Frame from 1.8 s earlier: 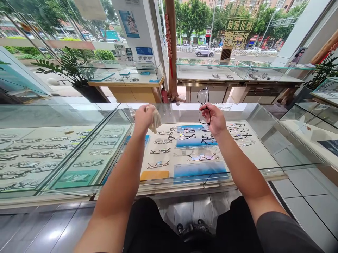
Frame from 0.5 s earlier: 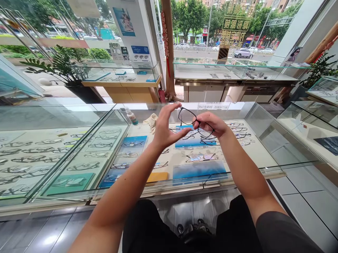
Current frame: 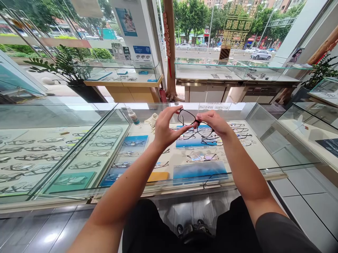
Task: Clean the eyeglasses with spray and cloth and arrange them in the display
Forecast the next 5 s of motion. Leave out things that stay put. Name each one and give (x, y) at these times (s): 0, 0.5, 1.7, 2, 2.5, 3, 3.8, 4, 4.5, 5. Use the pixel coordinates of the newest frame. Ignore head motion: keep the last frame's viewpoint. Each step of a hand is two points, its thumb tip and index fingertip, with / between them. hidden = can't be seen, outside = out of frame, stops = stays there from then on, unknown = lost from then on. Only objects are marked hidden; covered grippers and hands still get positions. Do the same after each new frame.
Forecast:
black-framed eyeglasses: (196, 122) (177, 105) (182, 107) (185, 106) stops
left hand: (193, 127)/(183, 108) (174, 109)/(160, 100) (181, 114)/(165, 101) (180, 114)/(168, 102) (180, 114)/(168, 101) (180, 113)/(166, 99) (179, 112)/(169, 103) stops
right hand: (196, 114)/(195, 126) (199, 108)/(200, 102) (190, 115)/(194, 102) (193, 112)/(199, 100) stops

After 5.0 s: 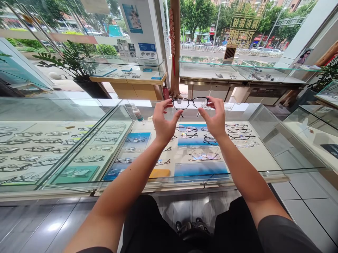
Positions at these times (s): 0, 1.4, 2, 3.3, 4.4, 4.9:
left hand: (183, 110)/(173, 100) (182, 110)/(173, 100) (181, 110)/(171, 99) (184, 113)/(167, 99) stops
right hand: (199, 109)/(204, 97) (198, 109)/(203, 98) (197, 109)/(201, 100) (194, 112)/(199, 101) (205, 105)/(199, 101) (204, 104)/(199, 106)

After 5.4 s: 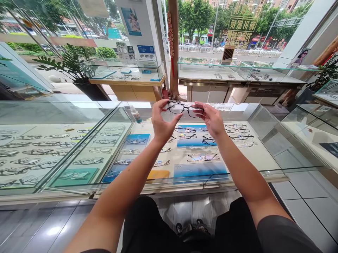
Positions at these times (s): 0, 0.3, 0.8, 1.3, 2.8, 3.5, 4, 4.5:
black-framed eyeglasses: (186, 109) (186, 109) (188, 111) (190, 113) (183, 113) (185, 141) stops
left hand: (183, 115)/(169, 101) (183, 115)/(169, 101) (184, 116)/(171, 102) (187, 119)/(176, 103) (187, 117)/(185, 121) (182, 143)/(180, 145) (183, 144)/(181, 145) (184, 134)/(183, 133)
right hand: (203, 103)/(196, 104) (203, 104)/(199, 107) (203, 108)/(204, 111) (202, 109)/(200, 110) (186, 120)/(186, 122) (204, 109)/(206, 105) (201, 110)/(201, 108) (201, 107)/(201, 108)

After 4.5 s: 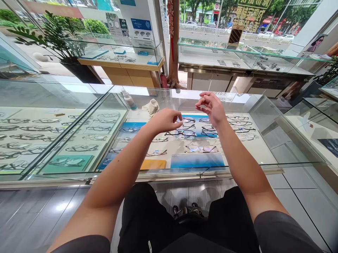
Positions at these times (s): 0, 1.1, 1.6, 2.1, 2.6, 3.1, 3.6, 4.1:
thin-rimmed round eyeglasses: (185, 125) (184, 123) (177, 104) (181, 105) (183, 105) (179, 104) (177, 107) (177, 107)
left hand: (181, 124)/(181, 123) (181, 123)/(179, 124) (178, 103)/(176, 105) (183, 105)/(181, 108) (185, 106)/(183, 109) (182, 104)/(178, 107) stops
right hand: (202, 95)/(202, 97) (202, 105)/(203, 95) (191, 107)/(192, 106) (183, 109)/(188, 111) (186, 107)/(189, 109) (199, 98)/(202, 99) (207, 94)/(209, 88) (185, 115)/(185, 107)

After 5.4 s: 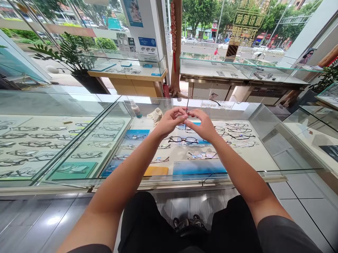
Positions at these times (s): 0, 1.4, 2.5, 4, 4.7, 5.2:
thin-rimmed round eyeglasses: (187, 114) (196, 112) (199, 107) (191, 113) (199, 109) (199, 108)
small spray bottle: (136, 110) (136, 110) (137, 100) (174, 116) (164, 107) (123, 101)
left hand: (189, 117)/(184, 118) (123, 103)/(120, 97) (149, 101)/(145, 103) (177, 103)/(174, 122) (166, 97)/(168, 113) (129, 104)/(127, 104)
right hand: (184, 121)/(184, 118) (190, 116)/(187, 116) (195, 110)/(192, 115) (189, 116)/(188, 124) (198, 106)/(193, 114) (198, 107)/(194, 113)

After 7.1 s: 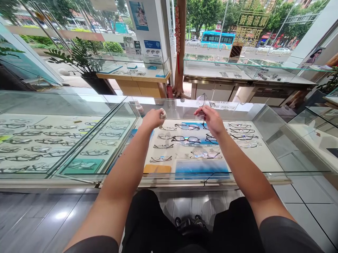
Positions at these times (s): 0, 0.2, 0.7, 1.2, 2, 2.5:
thin-rimmed round eyeglasses: (203, 108) (202, 108) (203, 108) (200, 110) (197, 112) (197, 111)
beige cleaning cloth: (163, 115) (162, 115) (172, 104) (180, 112) (186, 111) (184, 116)
left hand: (163, 122)/(163, 117) (163, 113)/(161, 112) (155, 86)/(165, 91) (176, 105)/(176, 101) (185, 108)/(179, 108) (182, 107)/(182, 107)
right hand: (201, 106)/(197, 113) (201, 106)/(197, 114) (201, 108)/(196, 116) (199, 110)/(195, 118) (196, 112)/(193, 120) (197, 113)/(194, 120)

